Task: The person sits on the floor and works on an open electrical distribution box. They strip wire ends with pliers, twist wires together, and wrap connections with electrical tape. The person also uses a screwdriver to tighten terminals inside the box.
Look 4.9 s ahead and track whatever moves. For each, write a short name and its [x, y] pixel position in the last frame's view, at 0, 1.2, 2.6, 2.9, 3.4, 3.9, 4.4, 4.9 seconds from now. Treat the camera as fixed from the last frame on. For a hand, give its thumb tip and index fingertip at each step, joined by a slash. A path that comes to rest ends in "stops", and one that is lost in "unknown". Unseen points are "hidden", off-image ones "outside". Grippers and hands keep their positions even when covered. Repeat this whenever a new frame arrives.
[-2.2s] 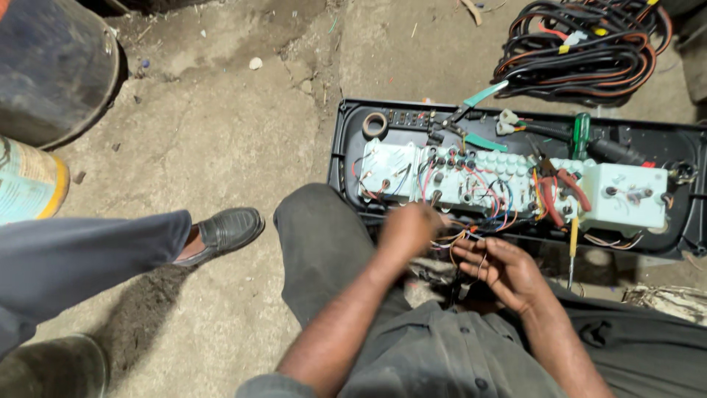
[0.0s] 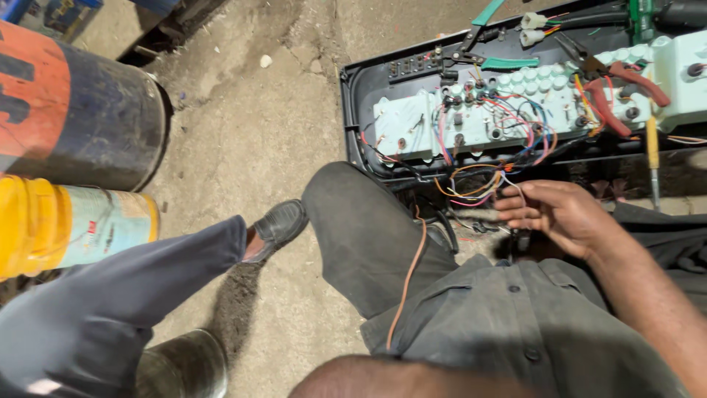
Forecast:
black electrical tape roll: hidden [502, 211] [512, 199] [510, 198] [509, 198] [514, 200] [528, 185] [524, 201]
left hand: outside/[591, 364] [520, 215]/[498, 209] [514, 206]/[512, 200] [508, 208]/[513, 204] [505, 207]/[508, 200] [514, 197]/[518, 201] [513, 192]/[502, 186] [519, 198]/[518, 202]
right hand: [526, 190]/[506, 196] [515, 192]/[509, 201] [521, 185]/[516, 191] [523, 182]/[521, 193] [527, 196]/[531, 191] [524, 204]/[525, 195] [525, 210]/[527, 207] [520, 211]/[523, 202]

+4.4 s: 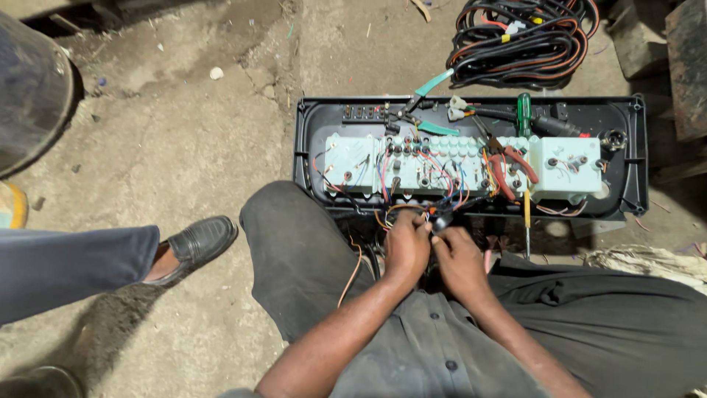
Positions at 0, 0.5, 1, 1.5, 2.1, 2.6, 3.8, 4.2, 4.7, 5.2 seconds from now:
black electrical tape roll: [441, 222] [437, 237] [439, 231] [440, 225] [423, 236] [446, 236] [444, 221] [428, 244] [446, 226] [431, 247]
bundle of thin coloured wires: [422, 212] [406, 221] [411, 219] [411, 219] [412, 218] [416, 222] [413, 215] [415, 215] stops
left hand: [429, 226]/[421, 221] [434, 233]/[432, 237] [433, 228]/[432, 242] [428, 228]/[428, 235] [424, 224]/[424, 234] [429, 229]/[431, 238] [430, 223]/[432, 227] [434, 225]/[431, 232] [437, 223]/[432, 226] [437, 222]/[430, 233]
right hand: [437, 241]/[439, 240] [434, 245]/[436, 239] [428, 239]/[425, 245] [428, 247]/[428, 236] [430, 241]/[423, 245] [430, 248]/[431, 247] [441, 232]/[447, 223] stops

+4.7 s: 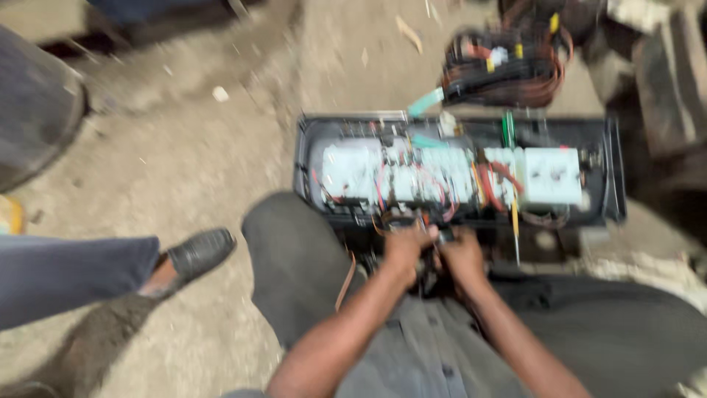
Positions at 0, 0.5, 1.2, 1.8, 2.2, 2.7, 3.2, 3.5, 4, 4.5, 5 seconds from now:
black electrical tape roll: [444, 234] [430, 253] [426, 255] [442, 235] [434, 256] [434, 235] [426, 263] [441, 300] [399, 236] [401, 241] [408, 239]
left hand: [435, 232]/[430, 234] [435, 230]/[429, 241] [436, 236]/[433, 241] [434, 233]/[432, 235] [433, 234]/[428, 243] [430, 230]/[429, 237] [427, 259]/[427, 252] [433, 277]/[437, 273] [399, 236]/[398, 221] [400, 238]/[405, 228] [408, 239]/[416, 238]
right hand: [441, 244]/[444, 240] [436, 256]/[442, 234] [429, 260]/[443, 230] [446, 248]/[455, 231] [437, 261]/[442, 241] [436, 248]/[449, 230] [428, 247]/[426, 247] [432, 237]/[433, 241] [427, 259]/[429, 243] [420, 248]/[422, 245] [417, 243]/[423, 239]

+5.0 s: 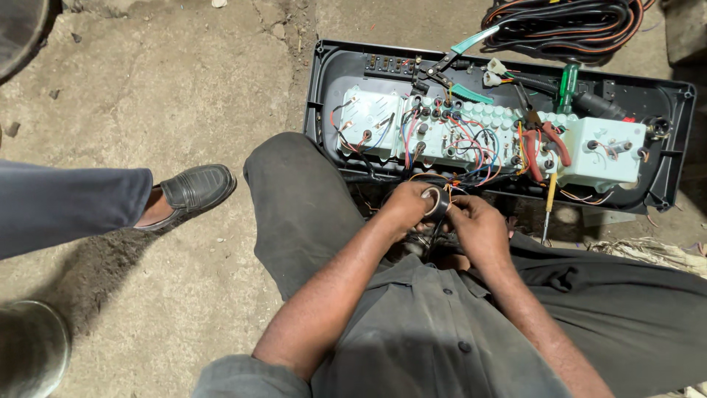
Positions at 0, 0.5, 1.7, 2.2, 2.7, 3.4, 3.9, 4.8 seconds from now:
black electrical tape roll: [435, 201] [431, 209] hidden hidden hidden hidden [453, 209] [451, 207]
left hand: [436, 201]/[444, 200] [420, 198]/[426, 191] [437, 310]/[467, 276] unknown
right hand: [449, 207]/[453, 203] [447, 204]/[455, 200] [467, 207]/[457, 206] [464, 208]/[455, 210] [464, 207]/[456, 203] [471, 206]/[459, 202] [462, 201]/[454, 199] [473, 195]/[472, 200]

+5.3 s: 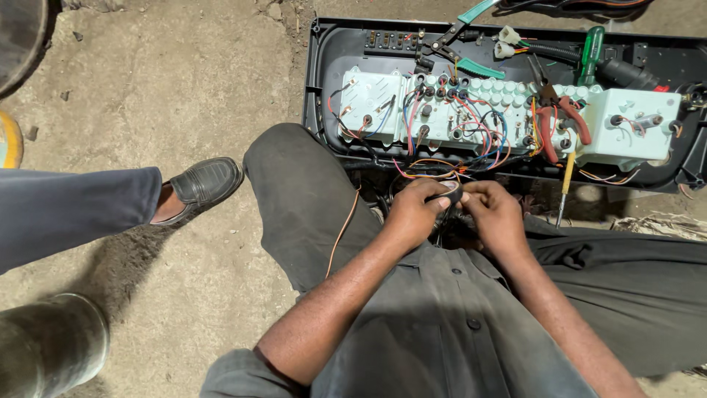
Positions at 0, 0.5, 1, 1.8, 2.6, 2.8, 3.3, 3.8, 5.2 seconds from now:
black electrical tape roll: [451, 193] [465, 187] [472, 177] [453, 193] [453, 186] [464, 182] [463, 186] [454, 195] [456, 197]
left hand: [446, 199]/[448, 187] [455, 195]/[460, 189] [453, 184]/[461, 189] [453, 193]/[455, 195] [437, 192]/[446, 187] [447, 193]/[451, 185] [443, 196]/[447, 189] [453, 201]/[453, 197] [445, 191]/[455, 197]
right hand: [463, 193]/[463, 189] [455, 197]/[460, 195] [448, 206]/[457, 202] [460, 187]/[464, 201] [459, 196]/[464, 191] [456, 200]/[465, 202] [449, 198]/[458, 195] [455, 193]/[465, 193] [468, 187]/[464, 193]

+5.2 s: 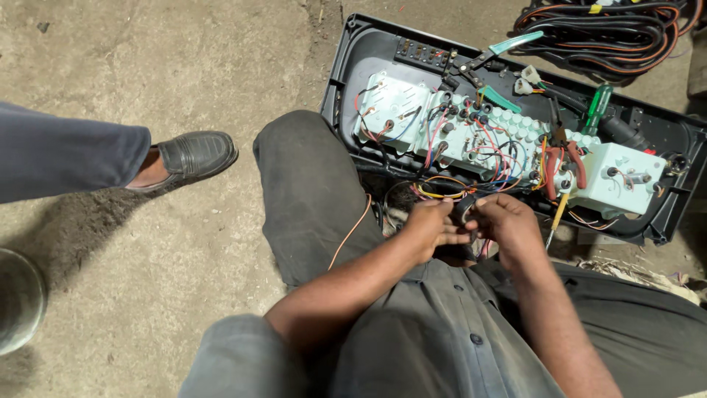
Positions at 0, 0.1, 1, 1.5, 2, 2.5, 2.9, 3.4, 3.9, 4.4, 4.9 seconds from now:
black electrical tape roll: [467, 210] [466, 206] [473, 205] [497, 201] [470, 210] [466, 217] [484, 212] [466, 226] [477, 211] [496, 215] [464, 226]
bundle of thin coloured wires: [451, 191] [453, 191] [460, 191] [471, 184] [462, 188] [454, 187] [457, 192] [461, 193] [460, 190] [459, 191] [454, 188]
left hand: [454, 203]/[463, 211] [457, 207]/[464, 214] [470, 211]/[467, 210] [474, 203]/[480, 196] [462, 200]/[469, 209] [469, 194]/[472, 197] [471, 195]/[470, 202] stops
right hand: [481, 202]/[476, 207] [480, 205]/[474, 211] [478, 210]/[478, 208] [480, 211]/[486, 211] [481, 204]/[478, 210] [472, 219]/[483, 198] [478, 216]/[471, 215] [474, 225]/[482, 208] [481, 214]/[479, 213] [484, 220]/[481, 212] [485, 227]/[486, 213]

